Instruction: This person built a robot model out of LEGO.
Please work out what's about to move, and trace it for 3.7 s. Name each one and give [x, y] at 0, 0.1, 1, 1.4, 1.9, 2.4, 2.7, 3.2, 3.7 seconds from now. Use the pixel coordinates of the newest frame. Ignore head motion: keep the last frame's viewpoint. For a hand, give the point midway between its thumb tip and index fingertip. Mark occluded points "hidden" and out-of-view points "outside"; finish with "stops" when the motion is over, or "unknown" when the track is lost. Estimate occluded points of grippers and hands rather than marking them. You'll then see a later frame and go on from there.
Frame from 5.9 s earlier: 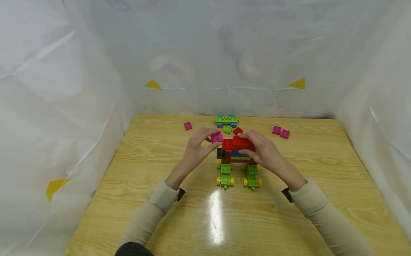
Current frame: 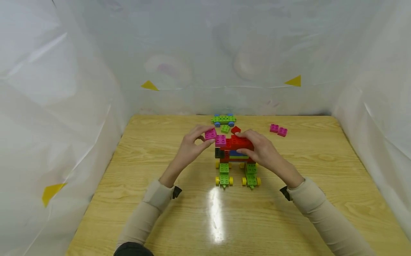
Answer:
left hand: [216, 134] [218, 136] [221, 138] [221, 137] [221, 137] [222, 138] [222, 137] [223, 138] [225, 136]

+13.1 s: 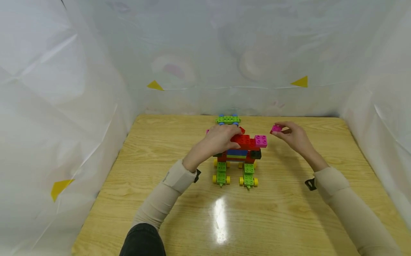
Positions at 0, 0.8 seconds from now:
pink square brick: [277, 129] [270, 136]
right hand: [276, 128] [270, 138]

